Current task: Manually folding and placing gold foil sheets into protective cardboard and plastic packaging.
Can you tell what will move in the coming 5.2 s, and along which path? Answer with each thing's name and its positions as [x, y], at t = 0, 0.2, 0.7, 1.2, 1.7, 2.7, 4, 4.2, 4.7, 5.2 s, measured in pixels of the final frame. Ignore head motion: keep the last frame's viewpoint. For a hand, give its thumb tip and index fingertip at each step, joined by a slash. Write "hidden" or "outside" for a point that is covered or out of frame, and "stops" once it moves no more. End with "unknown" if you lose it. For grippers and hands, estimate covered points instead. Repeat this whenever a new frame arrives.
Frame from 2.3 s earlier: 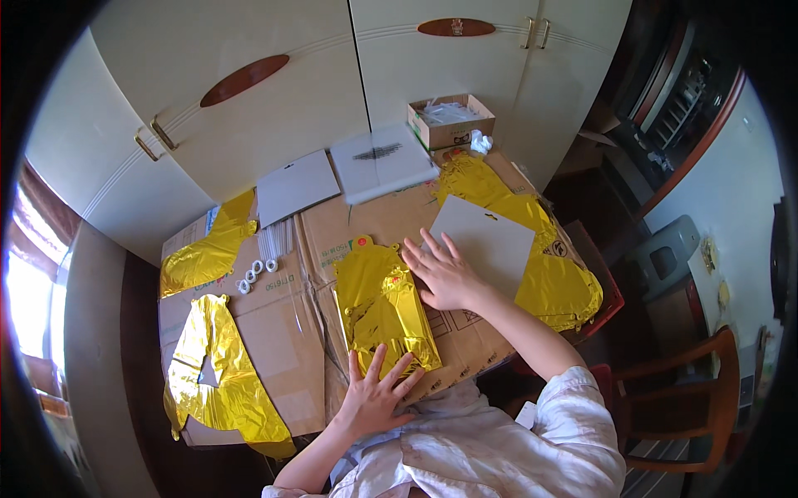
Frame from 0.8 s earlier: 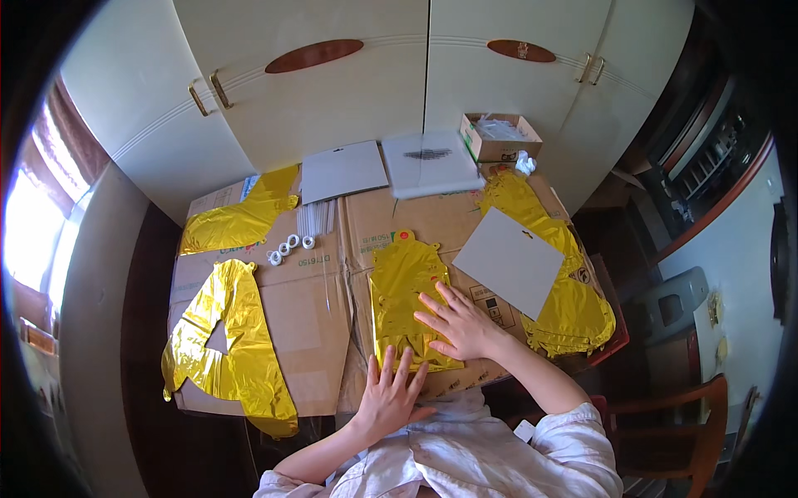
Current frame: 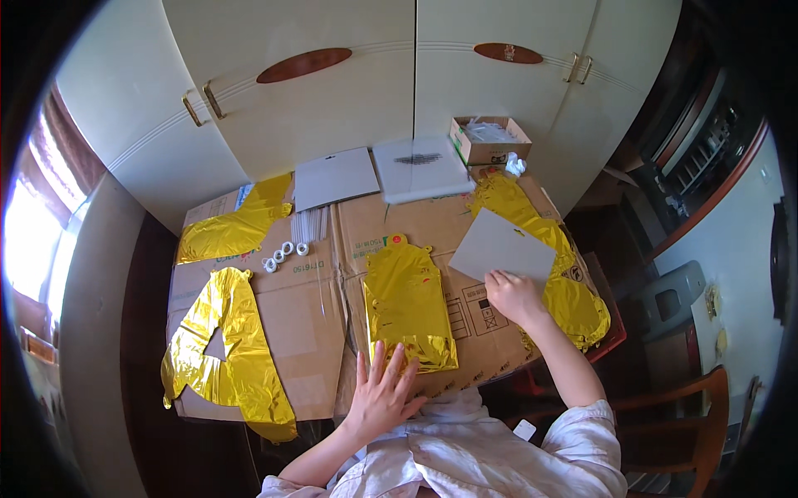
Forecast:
gold foil balloon sheet: [408, 308] [408, 308] [408, 308] [408, 308] [408, 308] [393, 271] [392, 333] [395, 333] [399, 333] [419, 335]
grey cardboard backing card: [503, 253] [479, 259] [415, 380] [403, 351] stops
left hand: [423, 402]/[414, 360] [399, 378]/[378, 333] [369, 381]/[351, 338] [375, 367]/[363, 331] [411, 365]/[406, 331] [417, 362]/[413, 327] [421, 370]/[415, 342] [419, 370]/[414, 343] [403, 373]/[402, 355] [411, 336]/[405, 304]
right hand: [487, 285]/[492, 273] [493, 283]/[495, 272] [430, 421]/[426, 406] [426, 380]/[424, 351] [422, 372]/[424, 342] [411, 271]/[420, 241] [430, 331]/[421, 323] [430, 336]/[420, 329] [433, 340]/[423, 332] [429, 349]/[422, 331]

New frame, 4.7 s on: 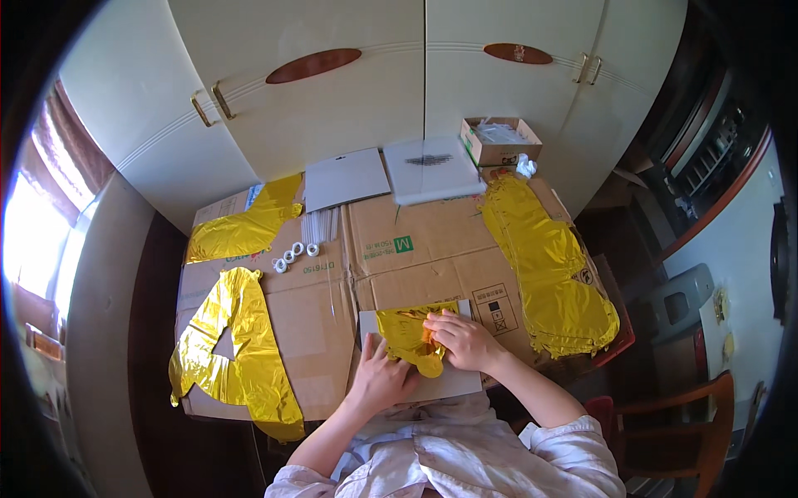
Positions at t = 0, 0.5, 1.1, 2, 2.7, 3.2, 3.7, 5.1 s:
gold foil balloon sheet: [410, 335] [429, 337] stops
left hand: [413, 374]/[412, 356] [422, 337]/[416, 305] [420, 342]/[416, 308] [428, 322]/[441, 290] [430, 341]/[452, 319] [432, 350]/[452, 324] [433, 352]/[453, 324] unknown
right hand: [443, 342]/[433, 334] [439, 351]/[433, 333] [432, 333]/[434, 302] [433, 334]/[439, 301] [459, 395]/[454, 383] [458, 310]/[459, 304] [452, 309]/[456, 298] [466, 394]/[456, 378]

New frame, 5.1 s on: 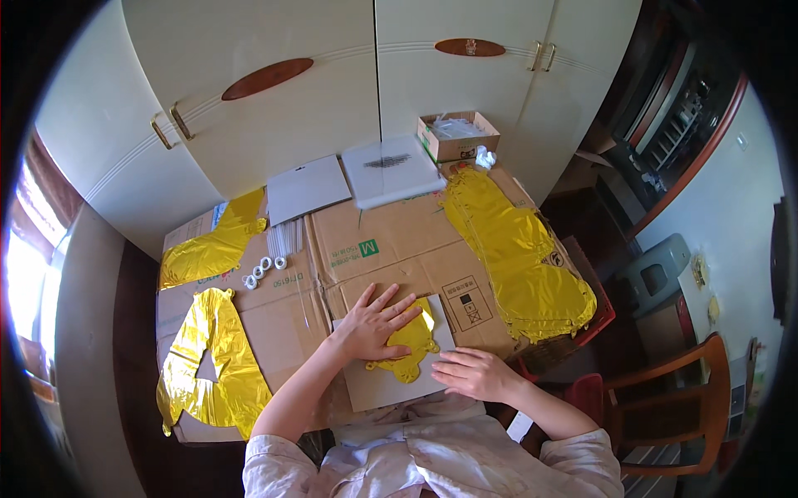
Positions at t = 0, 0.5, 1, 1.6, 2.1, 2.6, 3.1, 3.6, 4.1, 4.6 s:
gold foil balloon sheet: [409, 340] [409, 340] [409, 340] [409, 340] [390, 342] [387, 342] [393, 340] [399, 344] stops
grey cardboard backing card: [398, 356] [523, 350] [491, 280] stops
right hand: [449, 389]/[437, 374] [586, 334]/[582, 328] [532, 317]/[527, 310] [423, 371]/[420, 352] [417, 369]/[414, 352] [405, 339]/[410, 326] [406, 361]/[401, 352] [384, 389]/[389, 356] [410, 399]/[415, 362] [423, 329]/[418, 304]

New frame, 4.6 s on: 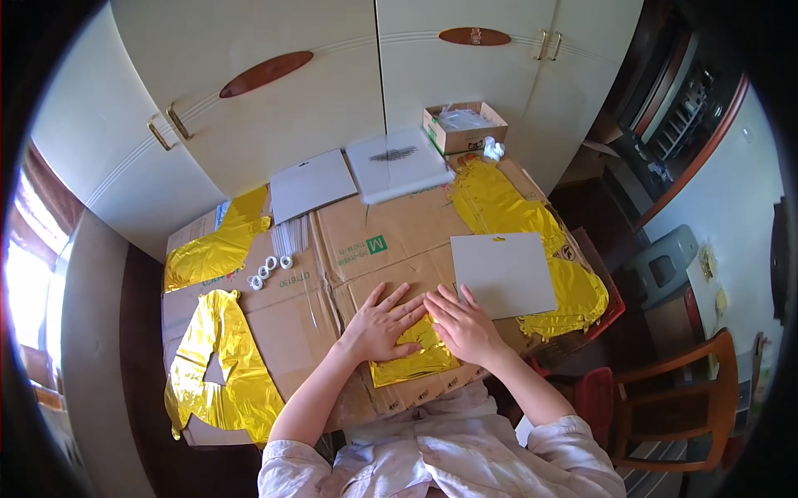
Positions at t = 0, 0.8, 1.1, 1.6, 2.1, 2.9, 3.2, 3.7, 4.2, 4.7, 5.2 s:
gold foil balloon sheet: [416, 345] [416, 345] [416, 345] [416, 345] [423, 384] [400, 364] stops
left hand: [420, 348]/[426, 302] [420, 346]/[427, 301] [415, 338]/[428, 303] [421, 351]/[437, 318] [391, 405]/[408, 367] [365, 368]/[371, 357] [362, 366]/[367, 355] [358, 363]/[364, 353] [358, 364]/[366, 355] stops
right hand: [435, 328]/[429, 303] [453, 332]/[450, 316] [454, 375]/[451, 362] [449, 399]/[440, 374] [457, 387]/[449, 379] [431, 334]/[439, 328] [430, 335]/[436, 332] [438, 334]/[432, 339] [435, 342]/[428, 343] [434, 342]/[436, 337] [428, 344]/[429, 335]

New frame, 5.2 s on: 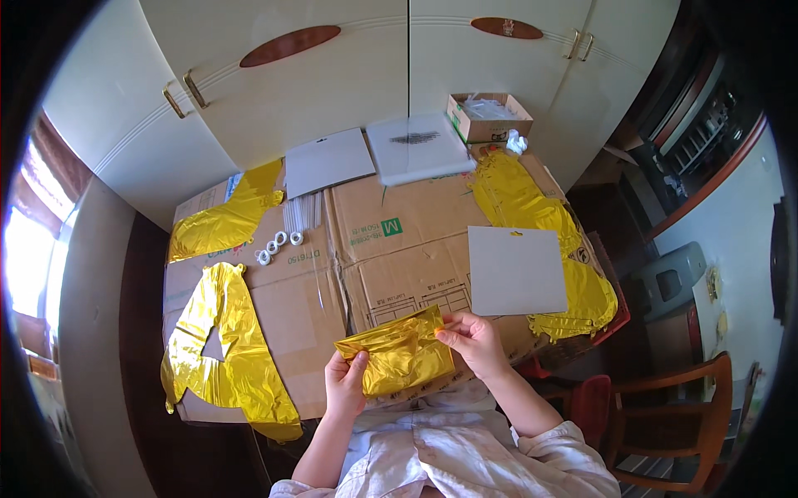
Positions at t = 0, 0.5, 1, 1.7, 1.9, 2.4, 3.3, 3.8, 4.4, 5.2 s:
gold foil balloon sheet: [399, 352] [399, 355] [368, 345] [342, 339] [363, 348] [386, 349] [397, 347] [395, 357] [392, 380] [343, 393]
grey cardboard backing card: [516, 270] [516, 270] [515, 271] [433, 340] [432, 342] [403, 328] [407, 340] [403, 350] [398, 370] [352, 376]
clear plastic bag with printed text: [418, 148] [418, 148] [418, 148] [418, 148] [418, 148] [418, 148] [418, 148] [418, 148] [416, 146] [416, 233]
left hand: [362, 354]/[365, 343] [362, 351]/[367, 341] [329, 345]/[332, 339] [313, 359]/[318, 344] [336, 373]/[338, 358] [371, 381]/[369, 363] [369, 406]/[367, 401] [372, 422]/[378, 423] [367, 420]/[376, 413] [336, 431]/[337, 423]
right hand: [436, 333]/[437, 325] [431, 325]/[437, 336] [481, 335]/[500, 286] [426, 366]/[426, 334] [459, 373]/[459, 338] [419, 361]/[424, 319] [407, 351]/[399, 310] [429, 340]/[434, 295] [430, 201]/[421, 174] [426, 284]/[435, 267]

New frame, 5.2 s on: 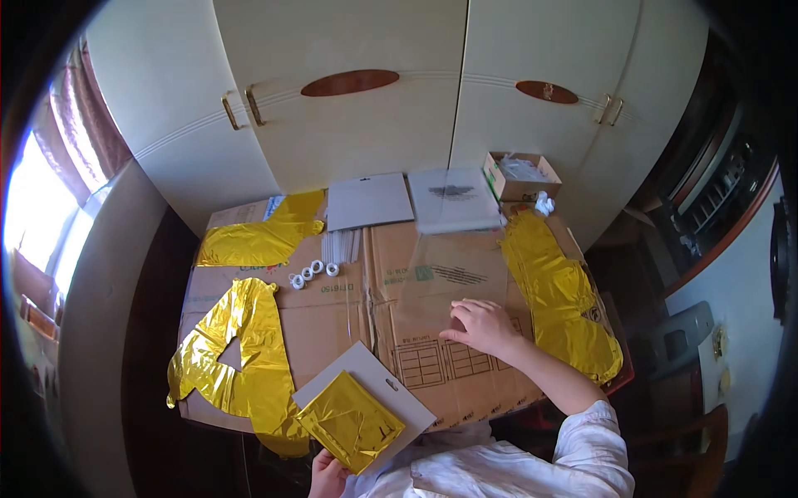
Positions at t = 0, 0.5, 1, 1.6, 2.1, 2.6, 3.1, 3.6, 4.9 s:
gold foil balloon sheet: [352, 421] [356, 417] [362, 421] [347, 408] [350, 397] [332, 401] [367, 401] [381, 408] [383, 398]
grey cardboard backing card: [364, 406] [368, 404] [373, 409] [358, 395] [355, 384] [338, 387] [371, 390] [385, 395] [395, 386]
clear plastic bag with printed text: [449, 281] [456, 285] [462, 297] [470, 317] [466, 318] [464, 313] [467, 325] [453, 331] [456, 340]
left hand: [339, 455]/[341, 448] [338, 450]/[347, 446] [357, 450]/[362, 445] [351, 440]/[356, 436] [359, 426]/[364, 422] [342, 430]/[345, 424] [373, 432]/[379, 429] [384, 438]/[391, 434] [394, 429]/[401, 425]
right hand: [449, 329]/[459, 315] [458, 327]/[459, 319] [461, 341]/[460, 335] [457, 360]/[460, 357] [448, 370]/[451, 356] [450, 358]/[452, 347] [436, 358]/[439, 358] [422, 357]/[423, 358] [406, 375]/[411, 377]

